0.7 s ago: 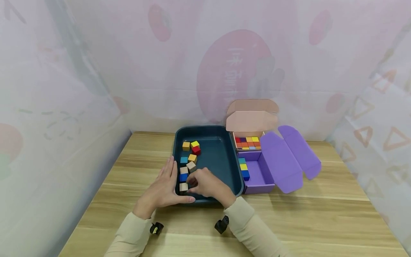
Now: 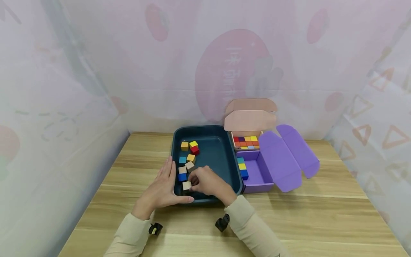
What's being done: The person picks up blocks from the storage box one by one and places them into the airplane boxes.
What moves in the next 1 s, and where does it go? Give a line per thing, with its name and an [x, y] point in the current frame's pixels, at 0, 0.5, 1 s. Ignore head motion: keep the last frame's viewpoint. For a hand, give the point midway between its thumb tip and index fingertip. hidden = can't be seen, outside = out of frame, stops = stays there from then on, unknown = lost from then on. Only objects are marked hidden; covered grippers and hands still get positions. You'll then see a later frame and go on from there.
plain wooden cube: [187, 186] [208, 178] [240, 167]
right hand: [183, 186] [204, 179] [236, 169]

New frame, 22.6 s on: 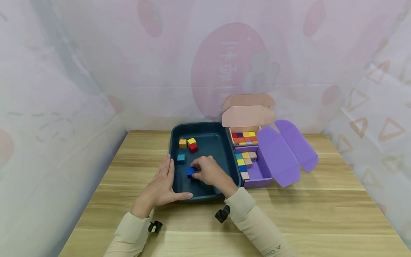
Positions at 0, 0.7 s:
blue cube: [191, 172] [227, 161]
right hand: [186, 171] [222, 161]

